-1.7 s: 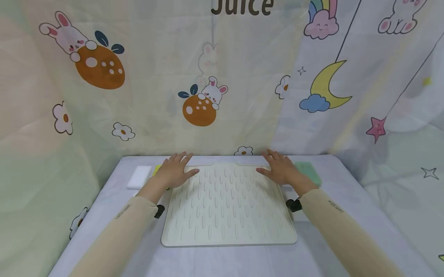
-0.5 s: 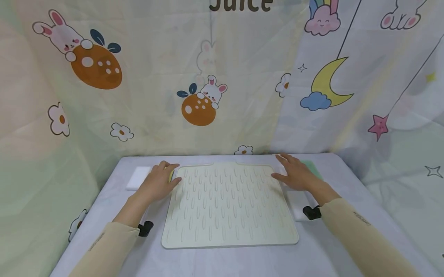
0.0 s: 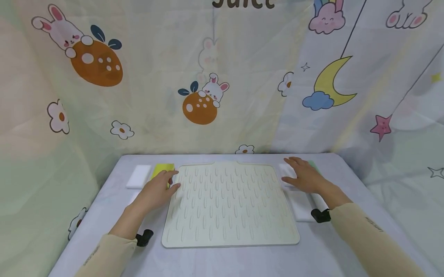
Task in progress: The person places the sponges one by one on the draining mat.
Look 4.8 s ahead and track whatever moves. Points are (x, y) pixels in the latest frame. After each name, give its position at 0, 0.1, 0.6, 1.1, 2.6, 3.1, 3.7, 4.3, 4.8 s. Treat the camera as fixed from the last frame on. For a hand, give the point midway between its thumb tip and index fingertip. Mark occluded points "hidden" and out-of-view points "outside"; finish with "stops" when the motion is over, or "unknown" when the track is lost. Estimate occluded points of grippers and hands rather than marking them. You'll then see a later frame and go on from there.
left hand: (178, 180) (178, 181) (175, 191) (175, 195) stops

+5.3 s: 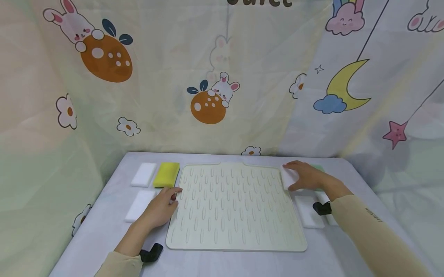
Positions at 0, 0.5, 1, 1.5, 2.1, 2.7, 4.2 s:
white sponge: (290, 178) (285, 178) (280, 179) (275, 179) stops

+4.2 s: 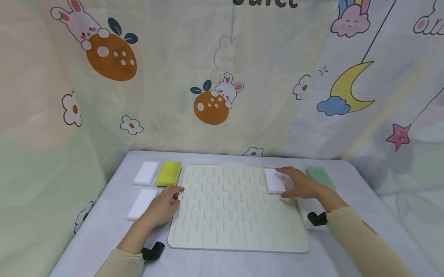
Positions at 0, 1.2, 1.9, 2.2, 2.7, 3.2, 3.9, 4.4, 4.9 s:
white sponge: (312, 213) (312, 213) (312, 213) (312, 213) (312, 213) (311, 212) (309, 208) (302, 201) (295, 199)
right hand: (281, 183) (300, 199) (306, 213) (307, 216) (305, 216) (305, 216) (305, 211) (298, 203) (291, 201)

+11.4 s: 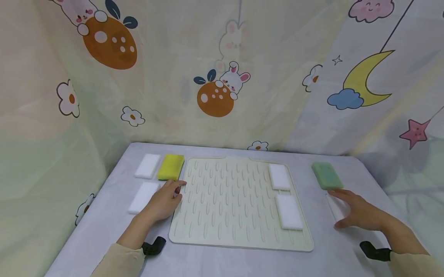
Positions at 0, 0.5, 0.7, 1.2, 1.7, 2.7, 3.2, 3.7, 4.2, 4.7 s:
white sponge: (342, 210) (342, 210) (342, 210) (342, 210) (337, 206) (319, 198) (310, 193) (301, 189) (293, 186) (286, 182)
right hand: (335, 209) (335, 210) (336, 211) (336, 210) (330, 207) (312, 196) (304, 191) (295, 188) (286, 185) (279, 182)

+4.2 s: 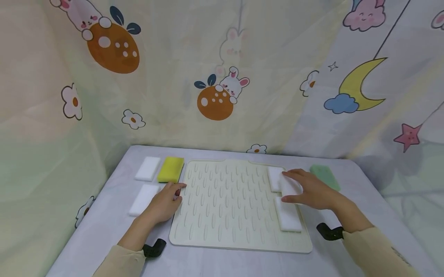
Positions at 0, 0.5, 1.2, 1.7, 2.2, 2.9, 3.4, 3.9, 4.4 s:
white sponge: (291, 187) (284, 184) (275, 181) (269, 177) (264, 176) (259, 176) stops
right hand: (285, 187) (278, 184) (269, 181) (263, 178) (257, 175) (251, 175) stops

